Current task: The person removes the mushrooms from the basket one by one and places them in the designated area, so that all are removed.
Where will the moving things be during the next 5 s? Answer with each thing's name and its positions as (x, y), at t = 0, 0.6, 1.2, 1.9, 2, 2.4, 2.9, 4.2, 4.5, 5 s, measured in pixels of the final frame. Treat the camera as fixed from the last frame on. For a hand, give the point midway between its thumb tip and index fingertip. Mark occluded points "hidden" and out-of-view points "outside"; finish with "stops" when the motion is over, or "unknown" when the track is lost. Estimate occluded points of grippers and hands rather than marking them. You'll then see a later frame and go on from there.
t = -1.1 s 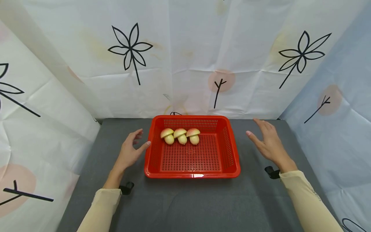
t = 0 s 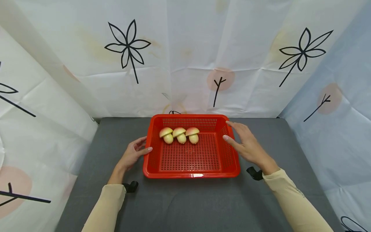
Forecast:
toy mushroom with red and cream cap: (192, 135) (192, 135) (192, 135) (192, 135) (193, 134) (193, 136) (193, 136) (211, 130) (219, 129) (234, 126)
right hand: (225, 131) (203, 132) (192, 132) (192, 134) (192, 134) (191, 137) (191, 137) (210, 132) (218, 131) (234, 128)

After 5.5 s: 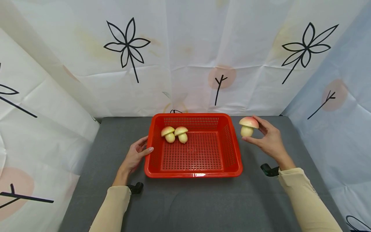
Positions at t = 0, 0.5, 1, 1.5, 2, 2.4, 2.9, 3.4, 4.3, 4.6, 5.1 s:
toy mushroom with red and cream cap: (248, 126) (253, 128) (254, 131) (253, 133) (251, 137) (250, 138) (249, 137) (248, 137) stops
right hand: (248, 128) (253, 129) (255, 132) (254, 134) (251, 138) (251, 139) unknown

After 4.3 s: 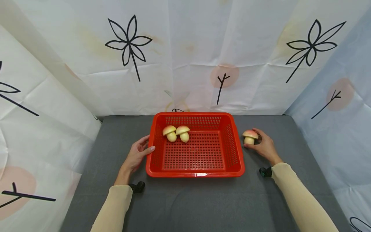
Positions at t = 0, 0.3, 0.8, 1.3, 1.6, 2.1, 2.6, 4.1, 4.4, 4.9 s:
right hand: (250, 137) (250, 137) (250, 137) (248, 137) (250, 137) (253, 136) (252, 136) (249, 124) (244, 121) (229, 121)

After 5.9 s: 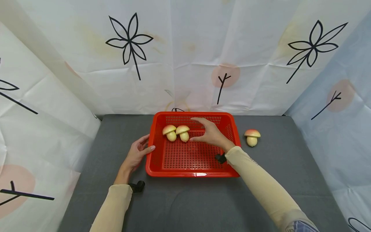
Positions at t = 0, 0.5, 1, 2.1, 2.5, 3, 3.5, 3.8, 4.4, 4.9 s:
toy mushroom with mostly cream cap: (183, 133) (183, 133) (183, 135) (182, 137) (179, 142) (179, 142) (179, 142) (179, 142) (180, 142) (183, 139)
right hand: (190, 129) (183, 133) (181, 136) (179, 138) (180, 137) (176, 142) (175, 144) (176, 143) (177, 143) (180, 141)

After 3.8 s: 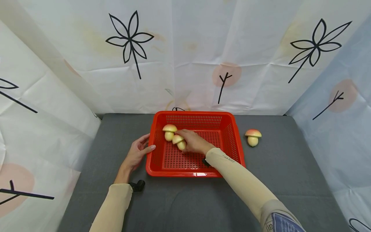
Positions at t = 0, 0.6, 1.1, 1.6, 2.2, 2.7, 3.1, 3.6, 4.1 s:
toy mushroom with mostly cream cap: (180, 142) (180, 141) (183, 139) (190, 135) (205, 130) (223, 128) (237, 127) (253, 127) (266, 127)
right hand: (177, 143) (177, 143) (181, 140) (186, 137) (203, 132) (221, 130) (235, 129) (251, 129) (266, 128)

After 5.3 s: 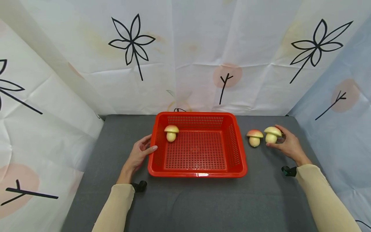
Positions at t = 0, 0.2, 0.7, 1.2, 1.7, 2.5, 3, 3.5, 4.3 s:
right hand: (271, 135) (271, 136) (270, 139) (269, 139) (269, 138) (274, 135) (271, 130) (261, 126) (242, 125)

